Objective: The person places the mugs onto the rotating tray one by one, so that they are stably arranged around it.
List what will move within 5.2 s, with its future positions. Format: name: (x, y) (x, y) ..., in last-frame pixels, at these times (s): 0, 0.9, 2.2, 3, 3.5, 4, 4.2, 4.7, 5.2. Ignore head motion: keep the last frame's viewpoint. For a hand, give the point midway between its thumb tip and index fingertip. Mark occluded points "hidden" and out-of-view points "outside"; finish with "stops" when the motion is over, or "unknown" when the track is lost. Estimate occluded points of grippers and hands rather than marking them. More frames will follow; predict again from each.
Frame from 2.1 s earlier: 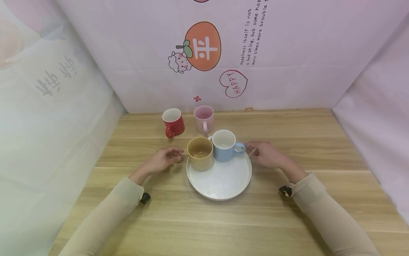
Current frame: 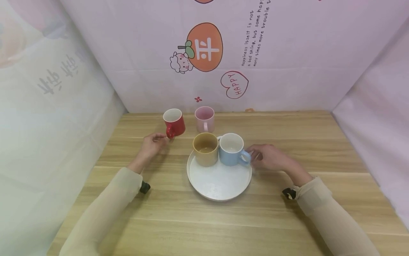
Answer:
red mug with white interior: (174, 122) (174, 122) (175, 122) (175, 123) (174, 125) (175, 126) (174, 127) (175, 130) (174, 132)
left hand: (170, 138) (172, 131) (171, 129) (171, 129) (169, 130) (169, 132) (169, 133) (168, 137) (166, 141)

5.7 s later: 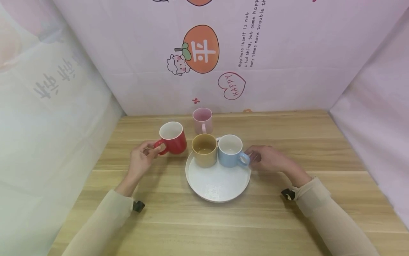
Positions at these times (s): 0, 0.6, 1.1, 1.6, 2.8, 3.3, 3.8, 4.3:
red mug with white interior: (173, 138) (174, 142) (175, 147) (179, 152) (194, 163) (206, 166) (217, 169) (225, 172)
left hand: (164, 146) (164, 151) (163, 157) (167, 161) (180, 171) (192, 174) (203, 177) (211, 178)

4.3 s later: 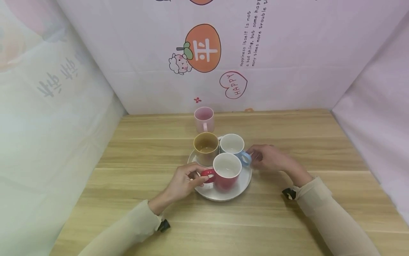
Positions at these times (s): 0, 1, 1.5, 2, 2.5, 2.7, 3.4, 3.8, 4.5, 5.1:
red mug with white interior: (227, 171) (232, 172) (231, 172) (230, 172) (232, 172) (234, 172) (236, 173) stops
left hand: (213, 177) (219, 178) (218, 180) (214, 177) (219, 180) (221, 182) (225, 187) (227, 186) (227, 184) (211, 167)

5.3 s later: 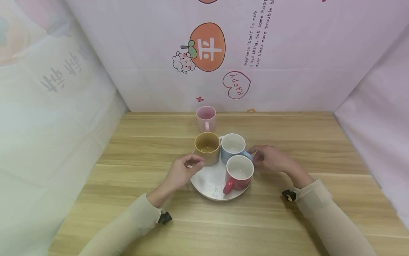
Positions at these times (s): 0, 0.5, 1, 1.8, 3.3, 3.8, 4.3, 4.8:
left hand: (208, 163) (197, 152) (193, 143) (197, 133) (209, 130) (210, 131) (205, 131) (207, 130)

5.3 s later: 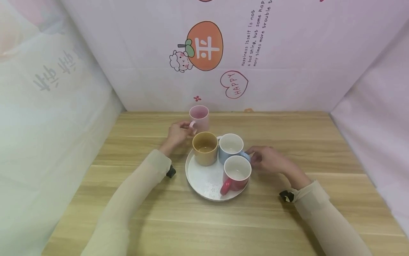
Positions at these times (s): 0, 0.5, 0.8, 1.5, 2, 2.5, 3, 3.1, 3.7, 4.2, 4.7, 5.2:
pink mug: (199, 118) (198, 118) (198, 118) (198, 119) (196, 118) (194, 119) (192, 121) (191, 122) (186, 124) (182, 129) (178, 133) (175, 140)
left hand: (197, 127) (193, 126) (192, 126) (192, 125) (189, 123) (187, 124) (184, 126) (184, 126) (177, 131) (172, 137) (168, 141) (163, 149)

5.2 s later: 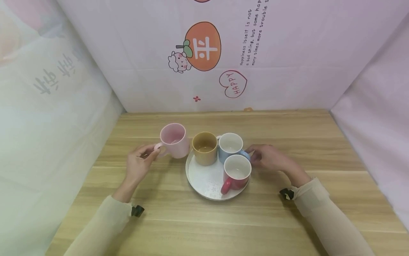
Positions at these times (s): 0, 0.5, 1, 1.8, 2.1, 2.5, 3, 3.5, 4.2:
pink mug: (175, 140) (177, 149) (184, 157) (196, 166) (200, 167) (205, 171) stops
left hand: (163, 150) (163, 158) (169, 164) (181, 170) (185, 170) (190, 172) (193, 174) (194, 173) (194, 169)

